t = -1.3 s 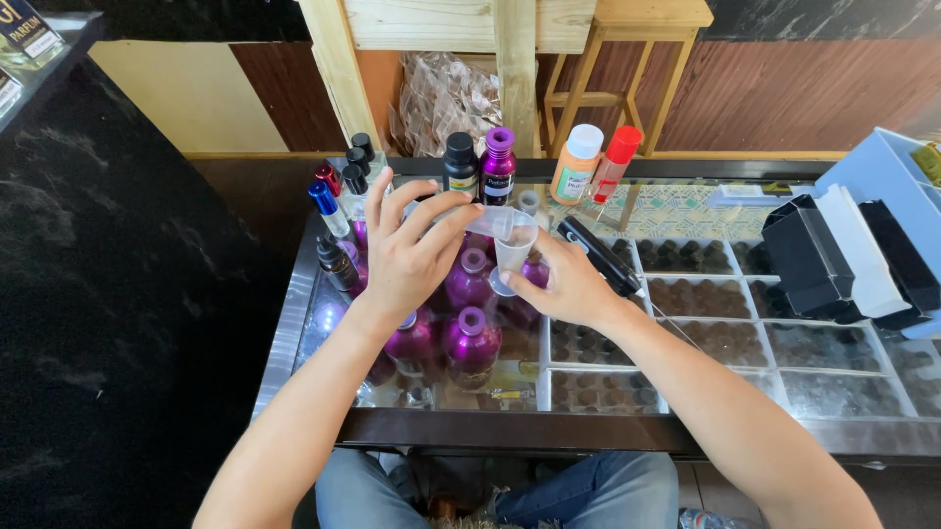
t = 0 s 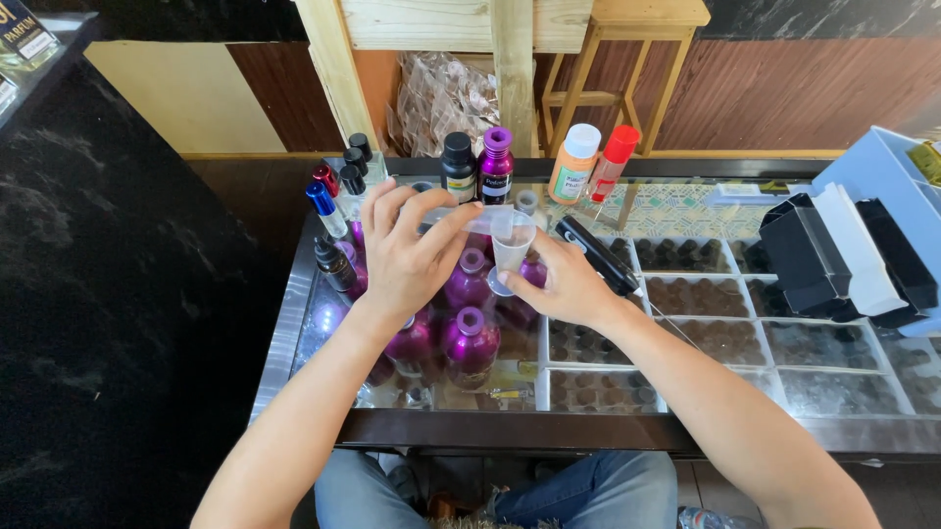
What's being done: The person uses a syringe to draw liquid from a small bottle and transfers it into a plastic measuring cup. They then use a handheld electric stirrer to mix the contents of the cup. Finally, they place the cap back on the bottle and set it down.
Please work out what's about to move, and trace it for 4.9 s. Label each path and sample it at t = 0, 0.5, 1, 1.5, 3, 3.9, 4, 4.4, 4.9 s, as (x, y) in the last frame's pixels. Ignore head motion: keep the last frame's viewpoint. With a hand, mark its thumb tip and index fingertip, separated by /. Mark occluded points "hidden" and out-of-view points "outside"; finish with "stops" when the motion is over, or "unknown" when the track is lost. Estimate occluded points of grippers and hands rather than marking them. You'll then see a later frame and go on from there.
black handheld electric stirrer: (597, 256) (597, 256) (597, 256) (597, 256) (580, 236) (589, 180) (578, 189) (572, 189) (593, 172)
left hand: (460, 215)/(472, 208) (484, 242)/(473, 216) (484, 251)/(477, 229) (478, 268)/(483, 263) (505, 275)/(483, 261) (504, 275)/(484, 261) (505, 275)/(483, 262) (509, 278)/(491, 258) (499, 273)/(498, 254)
right hand: (502, 277)/(504, 245) (505, 275)/(502, 239) (506, 274)/(503, 238) (504, 276)/(506, 241) (575, 253)/(589, 243) (573, 198)/(573, 182) (571, 196)/(563, 187) (584, 185)/(569, 204) (647, 154)/(621, 161)

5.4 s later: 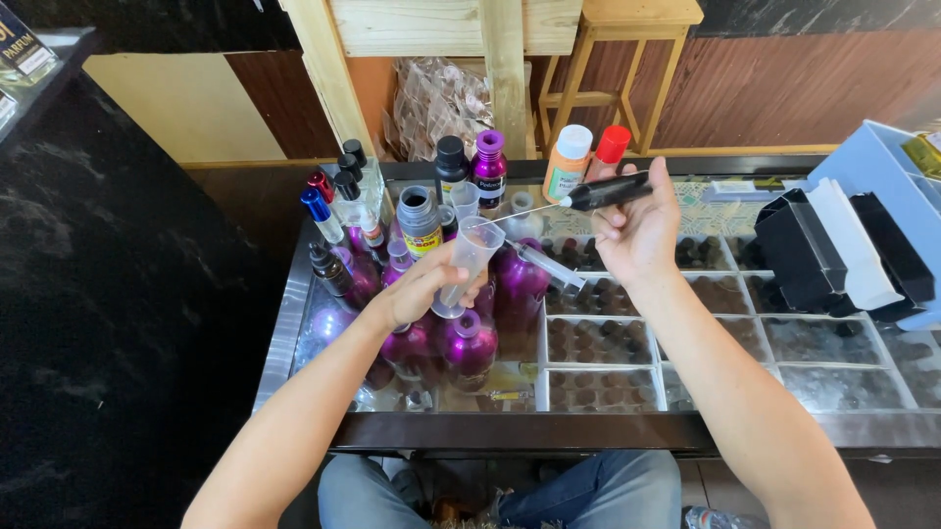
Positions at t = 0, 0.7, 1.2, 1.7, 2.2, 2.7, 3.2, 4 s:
large clear measuring cup: (469, 262) (464, 271) (466, 275) (472, 281) stops
black handheld electric stirrer: (607, 191) (608, 182) (601, 188) (589, 198) (580, 207) stops
left hand: (469, 275)/(492, 266) (463, 255)/(494, 253) (468, 262)/(498, 243) (476, 265)/(507, 259) (479, 266)/(506, 265) stops
right hand: (663, 159)/(625, 168) (648, 159)/(639, 157) (638, 171)/(615, 160) (623, 178)/(597, 170) (606, 184)/(589, 178) stops

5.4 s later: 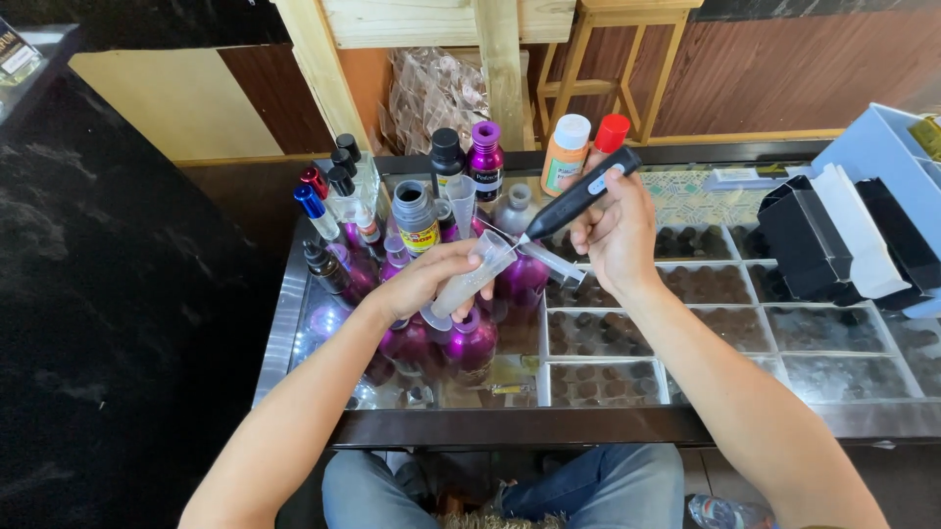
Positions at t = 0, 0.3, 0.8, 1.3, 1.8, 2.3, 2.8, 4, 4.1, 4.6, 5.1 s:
large clear measuring cup: (472, 275) (472, 276) (472, 276) (474, 261) (477, 257) (478, 256) (477, 257) (479, 257) (481, 258) stops
black handheld electric stirrer: (581, 194) (584, 191) (574, 199) (627, 178) (604, 187) (608, 189) (601, 189) (564, 224) (565, 225) (568, 227) (569, 236)
left hand: (479, 260)/(502, 261) (479, 261)/(503, 263) (480, 263)/(503, 262) (481, 276)/(500, 238) (487, 280)/(500, 232) (488, 279)/(500, 229) (485, 278)/(498, 228) (492, 296)/(493, 256) (496, 302)/(491, 265) (489, 307)/(473, 277) (487, 296)/(461, 282)
right hand: (611, 171)/(594, 162) (614, 170)/(598, 163) (599, 178)/(584, 168) (669, 157)/(640, 155) (644, 161)/(619, 164) (642, 166)/(615, 168) (638, 168)/(611, 171) (554, 235)/(564, 207) (556, 237)/(567, 213) (554, 239)/(572, 219) (564, 244)/(578, 232)

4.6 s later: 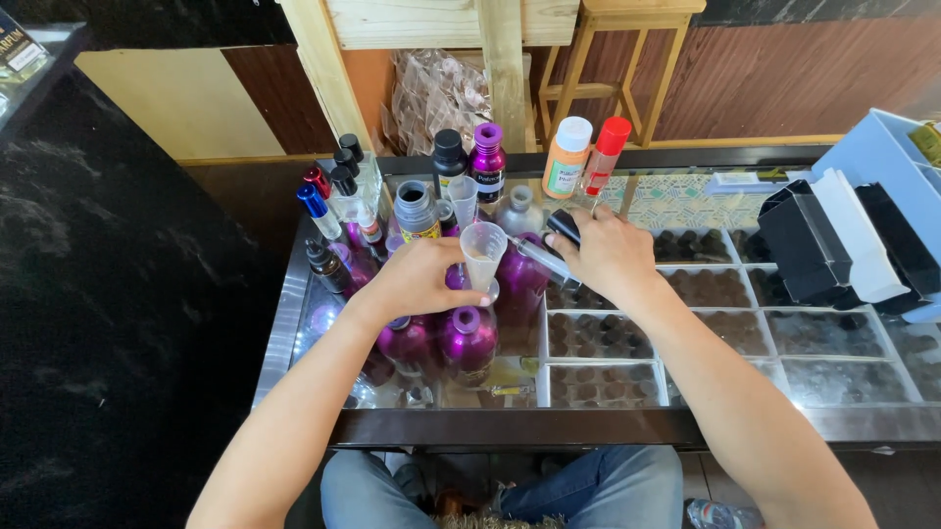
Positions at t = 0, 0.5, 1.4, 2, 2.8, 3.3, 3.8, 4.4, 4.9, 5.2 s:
small clear measuring cup: (462, 201) (462, 201) (462, 201) (462, 201) (462, 201) (462, 201) (473, 215) (655, 198) (635, 201) (635, 201)
large clear measuring cup: (482, 257) (488, 253) (500, 248) (596, 177) stops
black handheld electric stirrer: (569, 228) (570, 236) (596, 259) stops
left hand: (490, 306)/(473, 276) (487, 296)/(462, 281) (492, 290)/(477, 277) (493, 285)/(499, 271) (488, 290)/(492, 279) (476, 302)/(439, 301) (466, 308)/(435, 313) (503, 308)/(473, 305) (489, 314)/(457, 314) (466, 312)/(434, 317)
right hand: (555, 240)/(573, 219) (565, 245)/(579, 233) (490, 282)/(506, 267) (575, 208)/(599, 201) (524, 251)/(530, 237) (485, 252)/(490, 227) (469, 246)/(488, 241) (631, 224)/(645, 226) (613, 235)/(640, 221) (505, 237)/(498, 217)

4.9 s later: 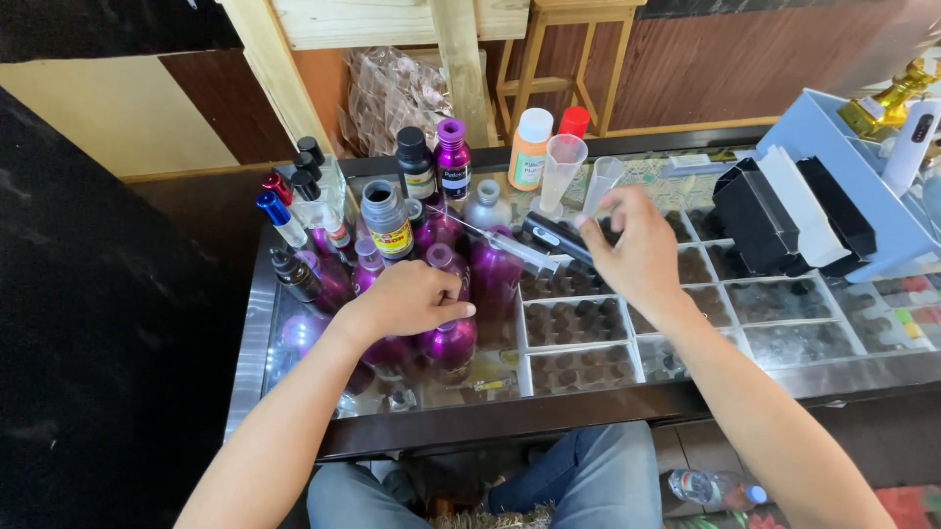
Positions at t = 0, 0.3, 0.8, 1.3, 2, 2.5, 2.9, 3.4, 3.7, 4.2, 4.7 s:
grey bottle with yellow label: (388, 220) (388, 220) (387, 218) (435, 245) (440, 246) (458, 247) (459, 249) (455, 258) stops
small translucent bottle plug: (413, 207) (413, 207) (413, 207) (413, 207) (432, 187) (461, 207) (459, 219) (458, 227) (459, 234) stops
left hand: (466, 311)/(433, 313) (442, 310)/(410, 319) (440, 313)/(408, 321) (442, 289)/(408, 262) (443, 287)/(424, 240) (461, 288)/(436, 259) (459, 291)/(432, 266) (437, 225)/(467, 227) (448, 222)/(482, 219) (456, 220)/(483, 218) (461, 218)/(483, 210)
right hand: (580, 223)/(604, 207) (475, 232)/(467, 214) (398, 256)/(395, 199) (449, 277)/(442, 226) (438, 199)/(425, 194) (478, 220)/(460, 213) (450, 259)/(457, 224) (456, 253)/(456, 234) (450, 253)/(453, 240) (465, 233)/(443, 216) (466, 220)/(450, 219)

